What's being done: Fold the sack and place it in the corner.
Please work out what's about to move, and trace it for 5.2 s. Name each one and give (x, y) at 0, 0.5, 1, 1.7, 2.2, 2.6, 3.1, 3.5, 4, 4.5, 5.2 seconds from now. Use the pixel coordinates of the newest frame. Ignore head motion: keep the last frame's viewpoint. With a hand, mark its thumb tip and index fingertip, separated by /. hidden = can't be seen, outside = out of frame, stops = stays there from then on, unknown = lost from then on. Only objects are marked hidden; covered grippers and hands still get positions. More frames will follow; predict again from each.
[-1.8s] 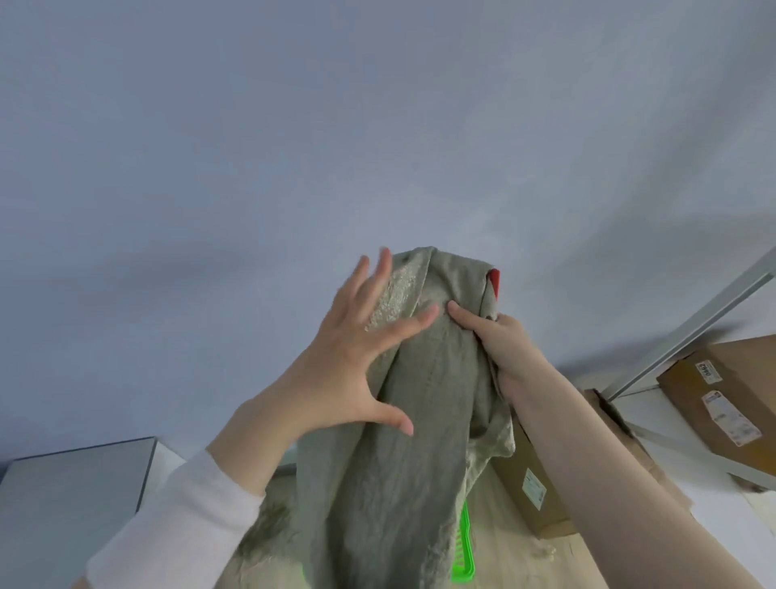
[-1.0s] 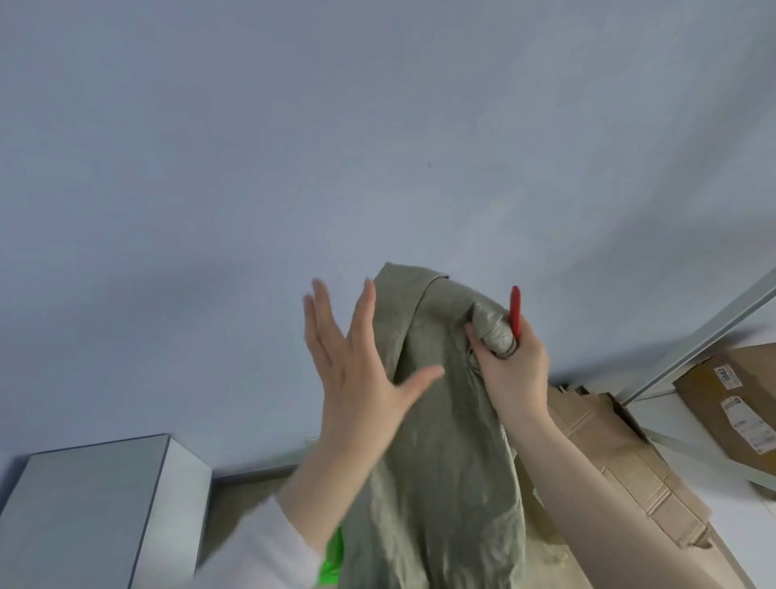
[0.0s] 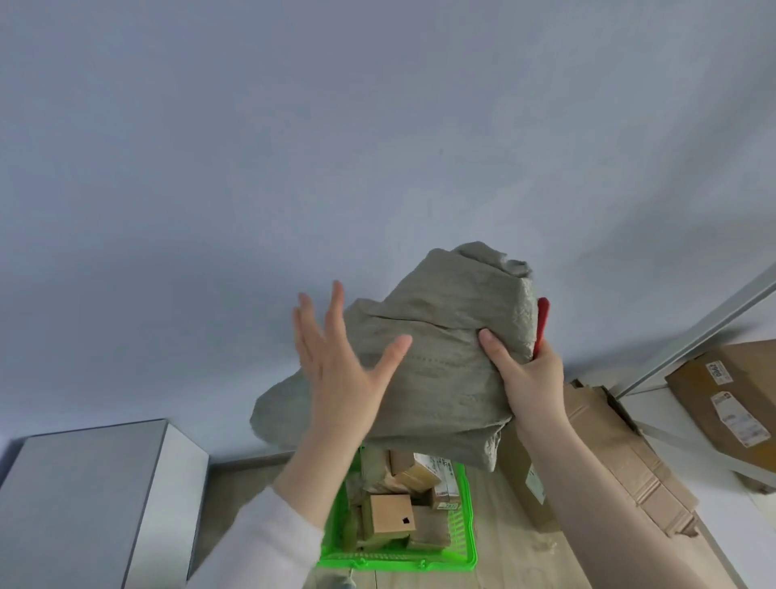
gray-green woven sack: (430, 358) (401, 370) (381, 363) (343, 389) (323, 445) (365, 571) outside hidden hidden hidden hidden
red utility knife: (541, 328) (479, 358) hidden hidden hidden (343, 451) outside hidden hidden hidden hidden
left hand: (410, 336)/(342, 280) (400, 376)/(370, 346) (318, 313)/(349, 323) (320, 356)/(321, 352) (246, 406)/(306, 397) (252, 580)/(288, 539) unknown
right hand: (479, 330)/(506, 312) (436, 352)/(454, 352) (416, 359)/(395, 381) (376, 350)/(374, 365) (322, 379)/(320, 377) (324, 491)/(320, 488) outside unknown

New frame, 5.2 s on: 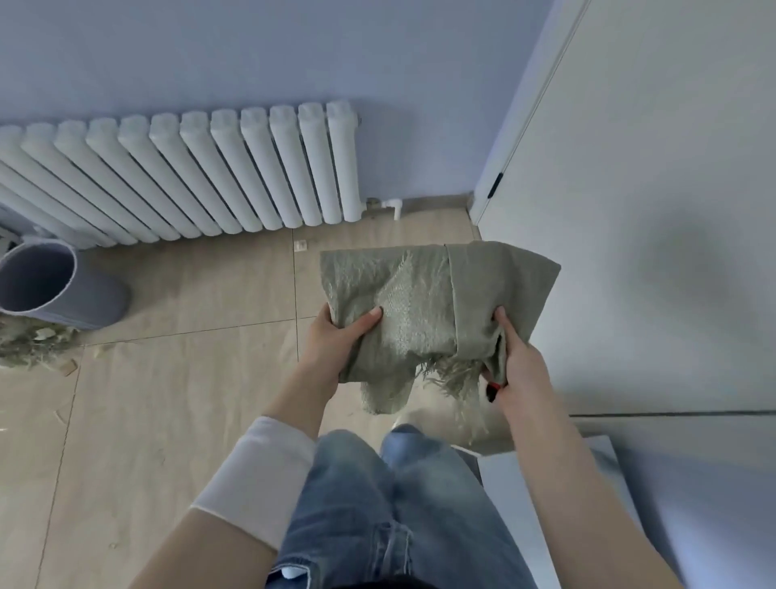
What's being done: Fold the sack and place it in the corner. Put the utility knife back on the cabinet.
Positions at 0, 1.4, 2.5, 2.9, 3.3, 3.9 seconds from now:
gray-green woven sack: (434, 310) (467, 153) (434, 215) stops
red utility knife: (495, 384) (503, 162) (464, 221) (494, 128) (503, 99) (513, 335)
left hand: (380, 306)/(361, 299) (442, 157)/(434, 159) (436, 198)/(433, 200) (459, 111)/(459, 115) (495, 80)/(501, 81) (540, 301)/(542, 313)
right hand: (493, 307)/(481, 326) (493, 157)/(493, 156) (466, 215)/(460, 216) (491, 126)/(491, 118) (499, 98)/(507, 91) (507, 326)/(532, 334)

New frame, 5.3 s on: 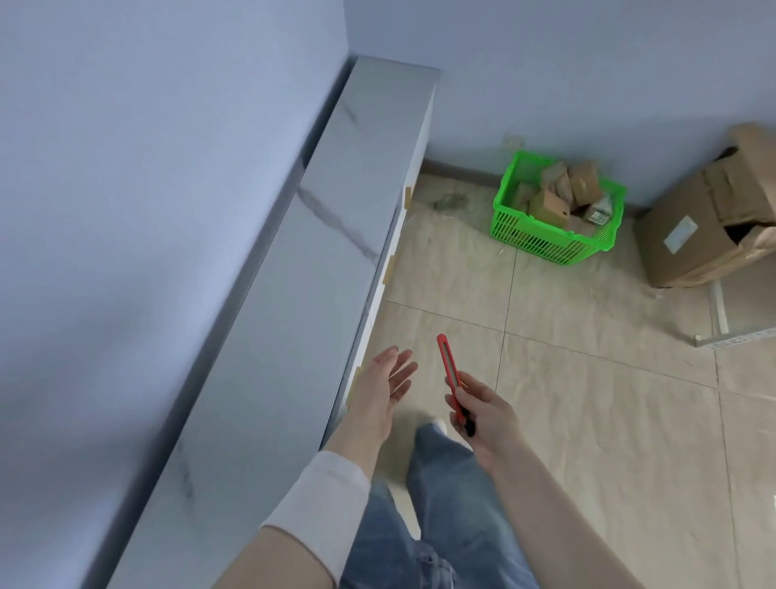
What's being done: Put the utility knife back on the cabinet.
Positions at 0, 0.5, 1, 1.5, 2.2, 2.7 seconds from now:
red utility knife: (455, 384) (445, 216) (415, 139) (397, 131) (383, 165) (384, 162)
left hand: (396, 352)/(403, 348) (395, 198)/(402, 197) (361, 127)/(366, 130) (351, 135)/(353, 140) (359, 175)/(356, 168) (364, 175)/(362, 170)
right hand: (452, 392)/(451, 375) (443, 219)/(441, 211) (414, 145)/(414, 139) (406, 129)/(401, 131) (391, 167)/(388, 163) (388, 162)/(389, 163)

